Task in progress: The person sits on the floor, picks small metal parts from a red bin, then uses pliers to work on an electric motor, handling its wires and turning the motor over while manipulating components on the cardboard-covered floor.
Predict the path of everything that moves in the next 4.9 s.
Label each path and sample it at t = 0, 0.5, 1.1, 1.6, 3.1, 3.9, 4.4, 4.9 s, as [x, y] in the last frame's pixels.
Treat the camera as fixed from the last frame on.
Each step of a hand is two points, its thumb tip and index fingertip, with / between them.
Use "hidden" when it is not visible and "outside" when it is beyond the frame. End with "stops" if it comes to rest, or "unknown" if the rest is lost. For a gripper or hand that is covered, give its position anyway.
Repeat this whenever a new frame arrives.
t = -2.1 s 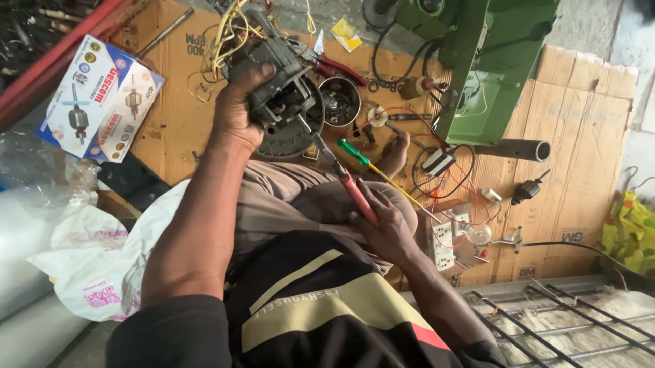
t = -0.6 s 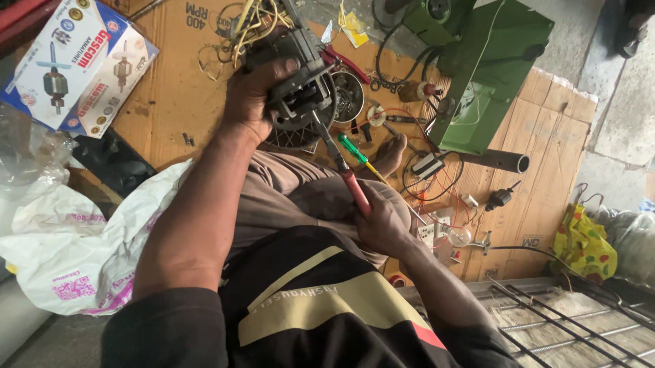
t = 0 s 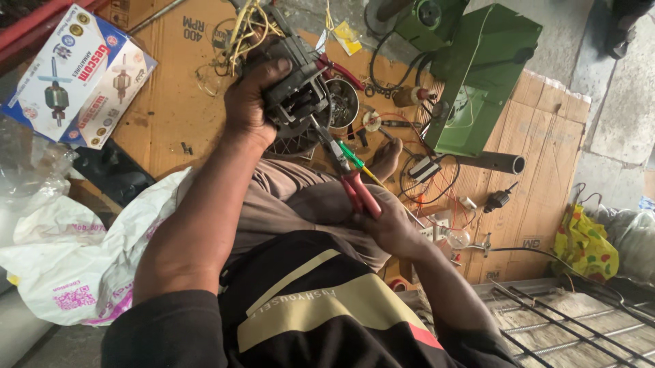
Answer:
grey electric motor with yellow wires: [285, 77] [288, 82] [302, 57] [308, 79] [306, 75] [310, 86] [311, 96] [320, 102]
red-handled pliers: [346, 172] [349, 180] [458, 152] [373, 117] [351, 120] [352, 128] [355, 135] [364, 144]
left hand: [280, 66]/[286, 59] [281, 66]/[280, 51] [302, 106]/[282, 25] [293, 118]/[288, 62] [289, 119]/[295, 65] [280, 99]/[280, 36] [285, 106]/[283, 50] [292, 88]/[296, 55]
right hand: [357, 221]/[352, 194] [367, 222]/[357, 188] [439, 184]/[426, 184] [359, 143]/[351, 139] [334, 145]/[336, 119] [331, 139]/[333, 100] [333, 159]/[330, 147] [351, 183]/[344, 171]

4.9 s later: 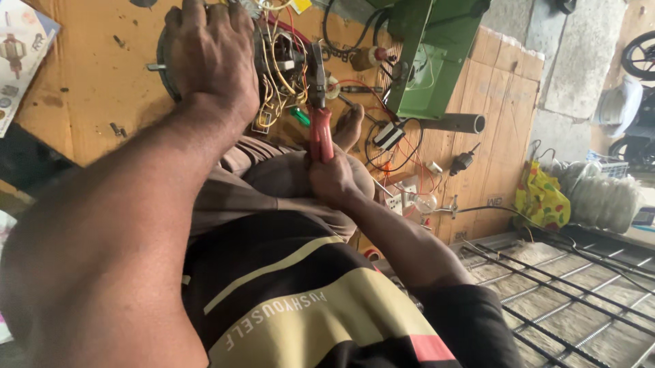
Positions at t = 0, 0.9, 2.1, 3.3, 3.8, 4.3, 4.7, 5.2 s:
grey electric motor with yellow wires: [264, 63] [262, 58] [256, 53] [257, 48] [261, 46] [256, 48] stops
red-handled pliers: [319, 108] [335, 98] [317, 94] [312, 82] [309, 87] [319, 91] stops
left hand: [230, 48]/[229, 7] [241, 80]/[228, 18] [240, 94]/[214, 5] [233, 83]/outside [237, 81]/[224, 5] [236, 85]/[219, 18] [242, 91]/[220, 14] [239, 91]/[212, 15]
right hand: [309, 153]/[301, 140] [334, 135]/[328, 130] [304, 121]/[317, 82] [278, 103]/[290, 78] [279, 113]/[290, 75] [300, 123]/[307, 95] [301, 124]/[310, 94] [310, 140]/[317, 101]

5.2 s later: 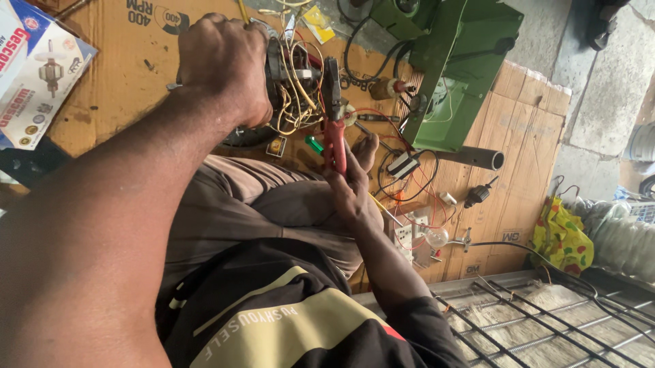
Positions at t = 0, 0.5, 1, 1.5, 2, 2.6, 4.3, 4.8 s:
grey electric motor with yellow wires: [274, 74] [269, 75] [267, 76] [265, 74] [264, 72] [270, 77] [283, 89] [287, 97]
red-handled pliers: [335, 121] [326, 125] [323, 127] [321, 129] [320, 130] [317, 129] [329, 139] [335, 136]
left hand: [258, 116]/[238, 43] [246, 117]/[236, 51] [242, 126]/[226, 65] [248, 129]/[232, 70] [234, 119]/[225, 63] [244, 77]/[238, 45] [253, 84]/[247, 67] unknown
right hand: [325, 167]/[335, 128] [298, 154]/[310, 115] [303, 148]/[312, 115] [301, 168]/[306, 126] [307, 157]/[311, 129] [288, 161]/[306, 125] [314, 173]/[313, 156] [320, 179]/[321, 168]

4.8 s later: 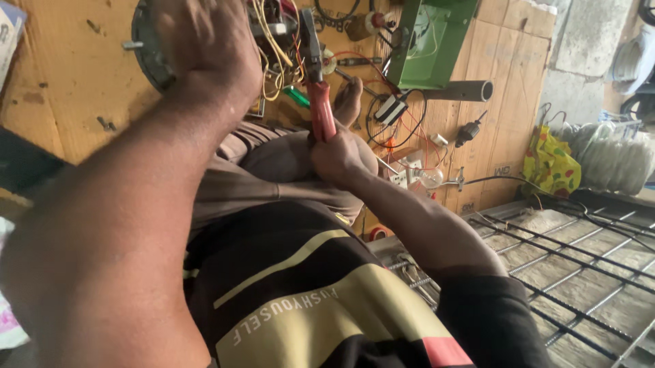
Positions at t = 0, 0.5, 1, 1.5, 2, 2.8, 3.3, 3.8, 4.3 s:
grey electric motor with yellow wires: [256, 41] [262, 48] [242, 35] outside outside [204, 5] [214, 11] [216, 13] [216, 17]
red-handled pliers: [317, 82] [327, 90] [331, 76] [309, 128] [305, 123] [293, 138] [305, 133] [304, 134] [318, 142]
right hand: [308, 132]/[308, 120] [317, 155]/[329, 150] [334, 131]/[336, 138] [320, 167]/[313, 165] [312, 168]/[315, 139] [319, 180]/[300, 171] [330, 180]/[326, 164] [332, 190]/[321, 184] [353, 192]/[335, 168]

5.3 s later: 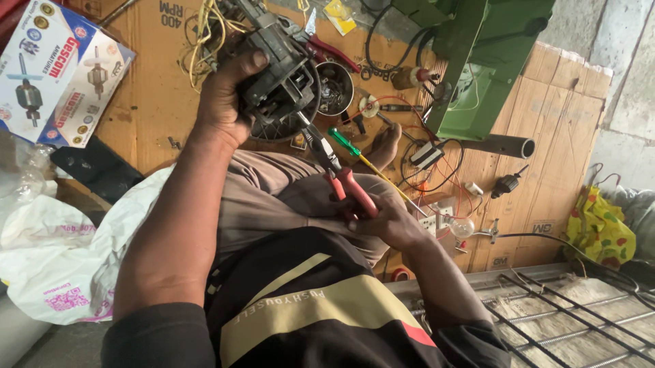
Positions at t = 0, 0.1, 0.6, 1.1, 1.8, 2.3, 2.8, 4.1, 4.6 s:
grey electric motor with yellow wires: [274, 72] [275, 72] [278, 75] [282, 80] [283, 80] [281, 82] [279, 78] [280, 74] [285, 46]
red-handled pliers: [337, 172] [339, 173] [339, 176] [348, 182] [347, 176] [344, 177] [344, 176] [385, 163] [436, 140]
left hand: [258, 59]/[263, 45] [256, 61]/[261, 45] [269, 73]/[267, 50] [279, 70]/[277, 51] [277, 71]/[273, 49] [278, 71]/[272, 47] [277, 73]/[269, 43] [271, 56]/[280, 45] [231, 2]/outside
right hand: [350, 229]/[339, 206] [353, 232]/[338, 207] [365, 233]/[345, 198] [362, 225]/[348, 193] [352, 230]/[350, 202] [354, 225]/[362, 200] [352, 217]/[357, 192] [399, 218]/[388, 209] [385, 190]/[387, 162]

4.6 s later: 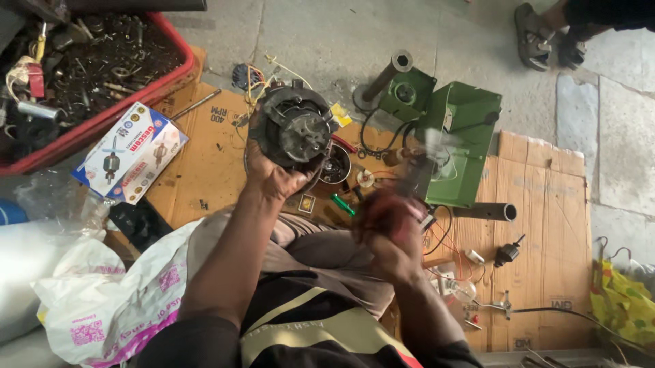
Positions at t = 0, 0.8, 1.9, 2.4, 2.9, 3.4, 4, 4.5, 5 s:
grey electric motor with yellow wires: [293, 127] [299, 127] [284, 141] [290, 136] [295, 133] [287, 149] [287, 153] [277, 119] [280, 139]
red-handled pliers: [407, 189] [425, 251] [350, 230] [353, 214] [351, 208] [345, 224] [352, 235] [369, 282] [368, 282]
left hand: [259, 101]/[297, 95] [268, 97]/[300, 96] [286, 124]/[284, 116] [298, 118]/[295, 118] [304, 118]/[301, 114] [287, 139]/[280, 127] [285, 145]/[279, 129] [297, 136]/[280, 102] [305, 163]/[279, 119]
right hand: [371, 233]/[371, 208] [355, 236]/[345, 218] [353, 268]/[353, 268] [351, 256]/[357, 225] [357, 252]/[359, 217] [355, 271]/[347, 248] [395, 299]/[382, 292] [399, 325]/[387, 316] [391, 316]/[385, 320]

